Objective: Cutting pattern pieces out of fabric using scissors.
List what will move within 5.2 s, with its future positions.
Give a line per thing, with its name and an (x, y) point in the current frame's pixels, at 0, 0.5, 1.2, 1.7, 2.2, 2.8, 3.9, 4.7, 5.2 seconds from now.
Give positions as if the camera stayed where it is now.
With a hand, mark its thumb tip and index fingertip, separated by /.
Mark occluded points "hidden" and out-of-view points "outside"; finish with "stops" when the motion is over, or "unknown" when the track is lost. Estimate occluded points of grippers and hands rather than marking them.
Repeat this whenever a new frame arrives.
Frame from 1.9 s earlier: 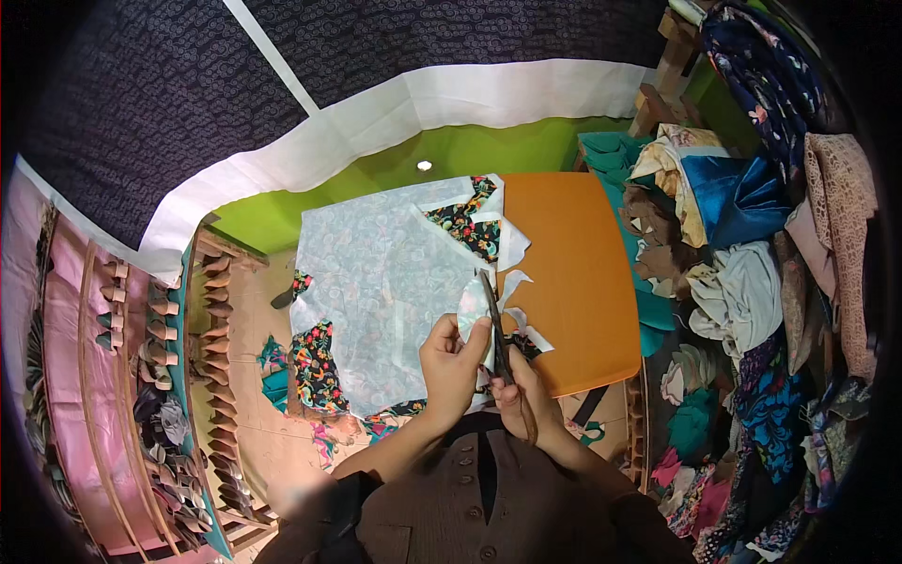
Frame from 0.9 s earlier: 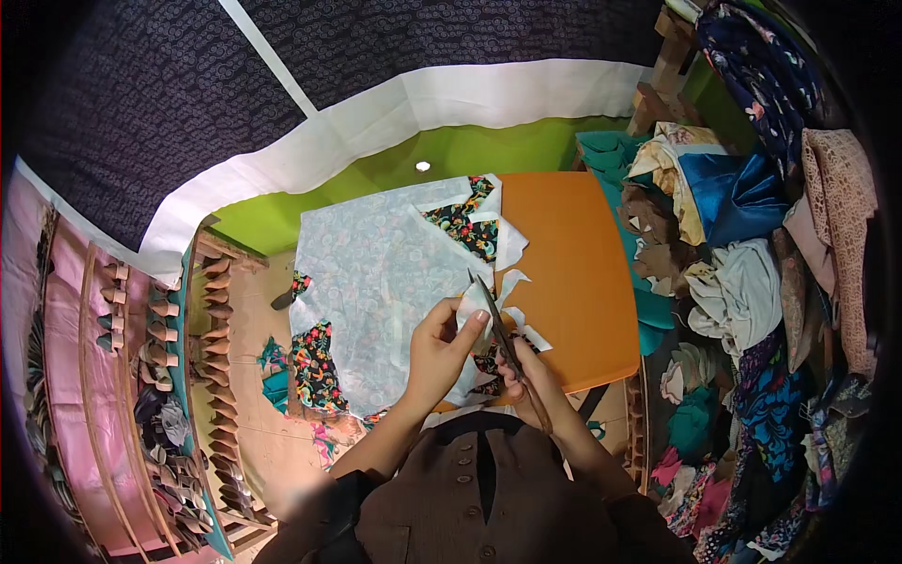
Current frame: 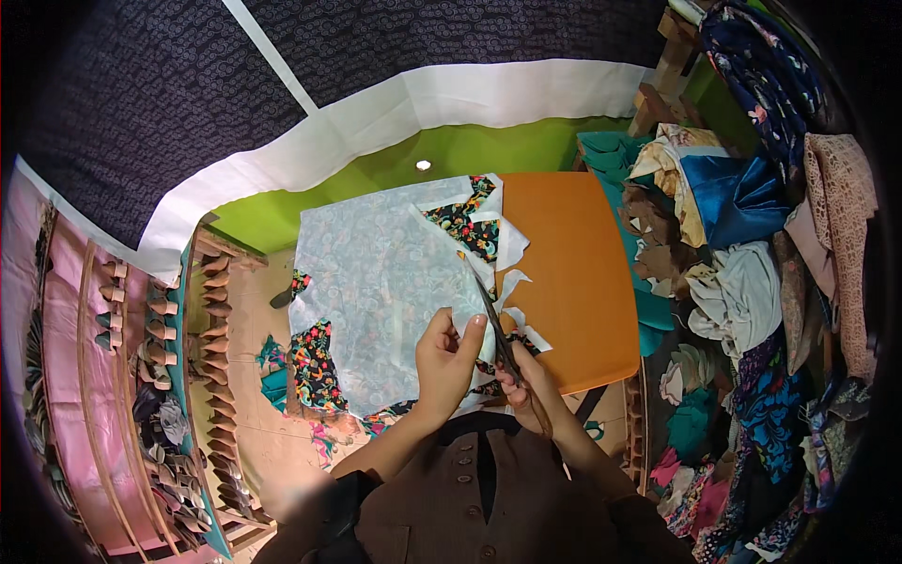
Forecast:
large metal scissors: (506, 350) (502, 347) (506, 348) (512, 352) (511, 344) (544, 318) (548, 333) stops
curved white fabric piece: (472, 310) (471, 307) (476, 305) (479, 316) (479, 321) (475, 307) (544, 305) (565, 245) (565, 245)
left hand: (480, 317)/(473, 331) (482, 319)/(476, 334) (489, 323)/(484, 325) (485, 319)/(481, 313) (473, 315)/(482, 326) (459, 305)/(472, 305) (552, 308)/(552, 314) (561, 321)/(559, 300) (437, 353)/(417, 338)
right hand: (500, 379)/(494, 360) (511, 392)/(493, 365) (508, 395)/(495, 364) (502, 390)/(502, 357) (523, 378)/(497, 356) (534, 331)/(549, 317) (563, 294)/(556, 292) (570, 303)/(572, 294) (492, 348)/(487, 340)

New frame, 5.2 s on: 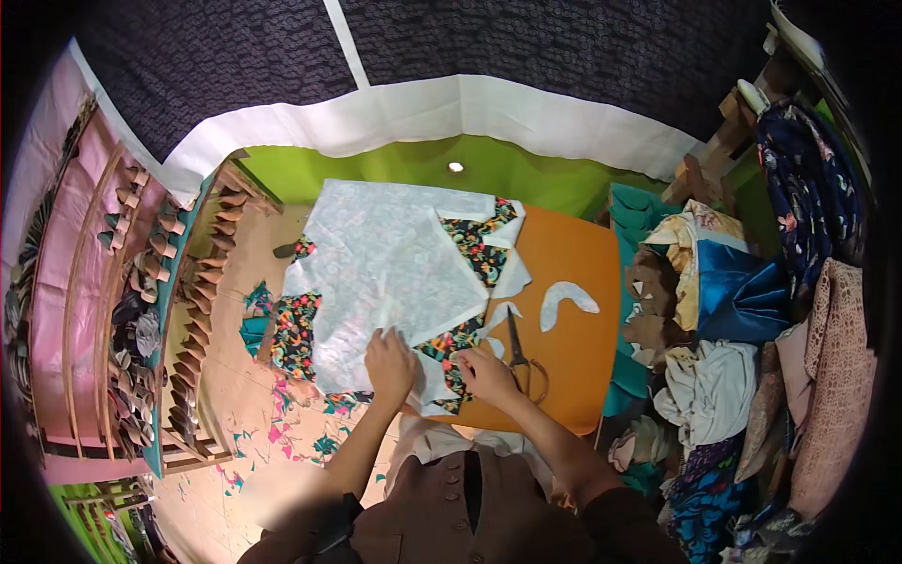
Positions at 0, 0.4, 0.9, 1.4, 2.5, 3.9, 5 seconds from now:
large metal scissors: (519, 360) (519, 360) (519, 360) (519, 360) (519, 360) (518, 355) (545, 380)
left hand: (410, 351)/(396, 332) (400, 355)/(397, 330) (420, 337)/(429, 335) (466, 350)/(465, 342) (485, 356)/(491, 318) (456, 316)/(464, 298) (466, 299)/(481, 277)
right hand: (462, 363)/(461, 354) (404, 360)/(419, 331) (459, 313)/(467, 288) (555, 293)/(567, 260) (543, 314)/(526, 299) (514, 383)/(527, 355) (553, 404)/(517, 370)

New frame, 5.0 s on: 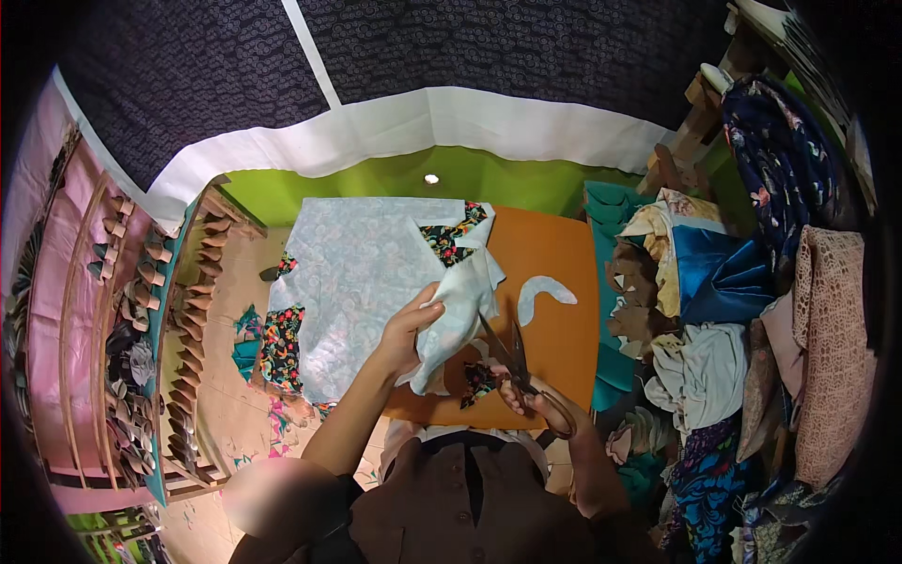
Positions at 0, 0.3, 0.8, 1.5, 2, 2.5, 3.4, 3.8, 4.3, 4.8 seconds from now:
large metal scissors: (520, 375) (519, 375) (517, 371) (520, 382) (518, 380) (521, 376) (513, 384) (508, 399) (510, 392) (508, 388)
left hand: (437, 303)/(452, 281) (421, 305)/(434, 279) (439, 321)/(457, 299) (444, 343)/(464, 319) (444, 339)/(461, 312) (463, 352)/(451, 329) (476, 362)/(448, 331) (441, 350)/(450, 347) (471, 372)/(466, 368) (470, 369)/(466, 367)
right hand: (533, 399)/(497, 370) (537, 405)/(502, 380) (528, 399)/(495, 371) (528, 404)/(498, 382) (512, 405)/(507, 371) (513, 391)/(504, 397) (534, 412)/(500, 408) (490, 457)/(511, 367) (515, 421)/(494, 401) (532, 427)/(520, 419)

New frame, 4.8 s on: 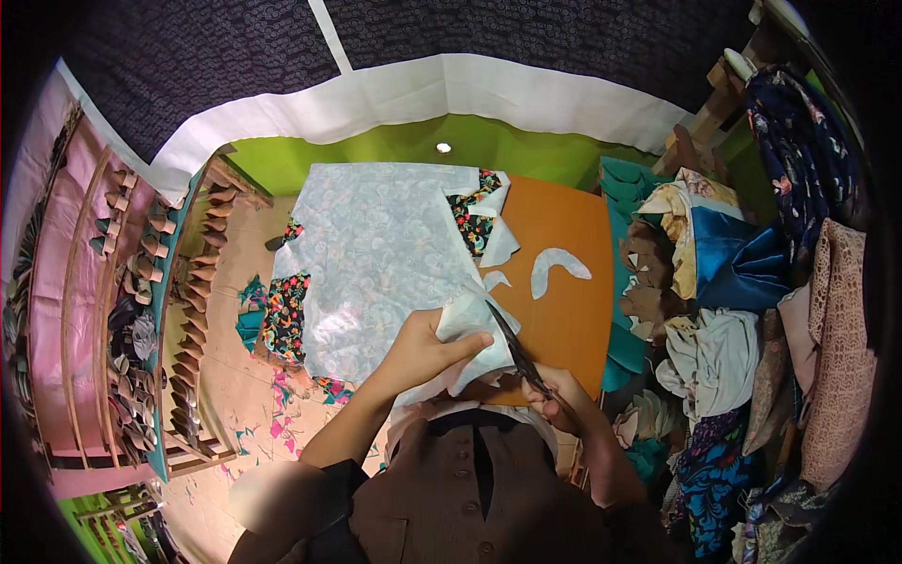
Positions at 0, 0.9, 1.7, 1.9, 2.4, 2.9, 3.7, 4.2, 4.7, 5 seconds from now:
large metal scissors: (523, 362) (527, 365) (527, 370) (527, 372) (549, 388) (529, 354) (510, 347) (515, 346) (515, 354) (517, 358)
left hand: (487, 339)/(482, 338) (471, 311)/(471, 310) (461, 311)/(482, 308) (459, 309)/(483, 317) (489, 314)/(468, 345) (457, 351)/(464, 357) (451, 315)/(463, 305) (457, 307)/(467, 305) (477, 312)/(472, 305) (490, 330)/(481, 300)
right hand: (550, 404)/(535, 396) (541, 402)/(516, 370) (530, 401)/(513, 380) (531, 412)/(514, 380) (559, 407)/(533, 393) (551, 374)/(520, 376) (523, 369)/(500, 367) (527, 366)/(503, 370) (520, 379)/(505, 370) (523, 366)/(502, 362)

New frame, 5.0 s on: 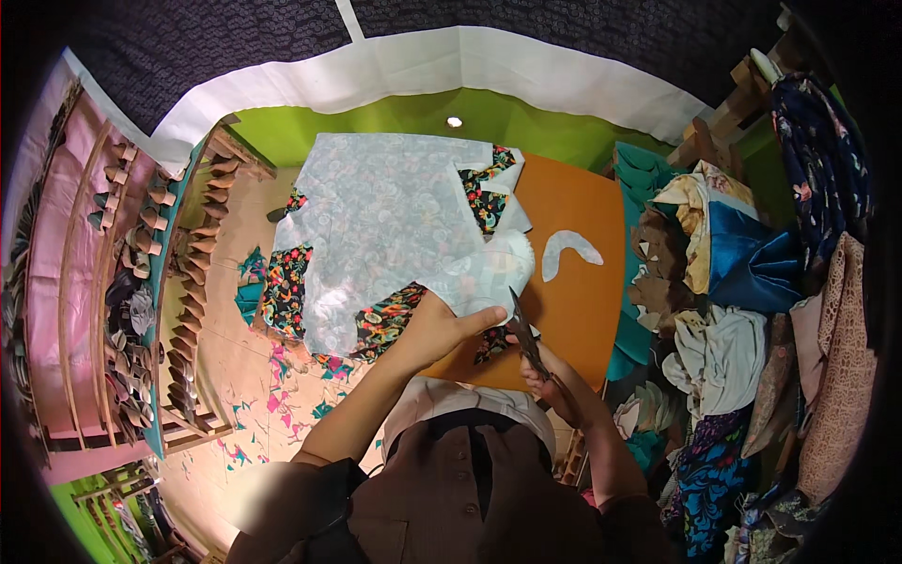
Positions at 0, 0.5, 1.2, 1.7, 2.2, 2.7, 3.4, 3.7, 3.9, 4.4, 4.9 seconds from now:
large metal scissors: (527, 343) (529, 333) (528, 337) (526, 352) (522, 359) (540, 351) (513, 353) (510, 349) (508, 350) (509, 353) (511, 369)
left hand: (504, 313)/(494, 280) (508, 312)/(500, 282) (503, 319)/(492, 276) (498, 344)/(498, 283) (498, 359)/(502, 300) (474, 321)/(465, 295) (472, 322)/(405, 275) (476, 327)/(391, 280) (472, 329)/(385, 283) (475, 342)/(390, 286) (448, 319)/(405, 282)
right hand: (534, 352)/(511, 346) (559, 370)/(513, 348) (529, 369)/(516, 352) (536, 375)/(521, 363) (532, 398)/(522, 370) (540, 384)/(528, 365) (545, 372)/(502, 378) (546, 373)/(493, 375) (543, 380)/(494, 381) (537, 369)/(494, 382) (514, 406)/(509, 378)

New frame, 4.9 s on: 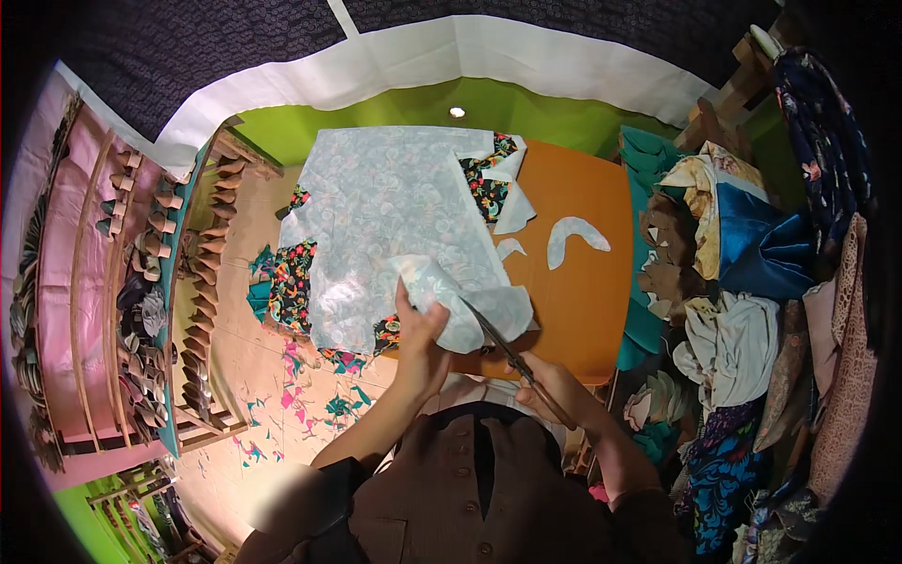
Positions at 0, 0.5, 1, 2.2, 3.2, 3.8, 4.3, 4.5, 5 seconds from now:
large metal scissors: (513, 360) (527, 360) (526, 364) (518, 363) (524, 377) (522, 376) (511, 372) (515, 373) (518, 384)
left hand: (447, 309)/(405, 274) (454, 300)/(459, 296) (445, 331)/(456, 311) (471, 332)/(469, 308) (477, 357)/(461, 342) (484, 363)/(464, 340) (475, 370)/(471, 329) (462, 355)/(472, 326) (449, 306)/(466, 318)
right hand: (515, 397)/(512, 369) (522, 400)/(537, 366) (531, 405)/(525, 375) (559, 389)/(506, 382) (537, 399)/(502, 379) (549, 403)/(498, 375) (529, 402)/(503, 391) (520, 407)/(507, 383) (518, 428)/(524, 383)

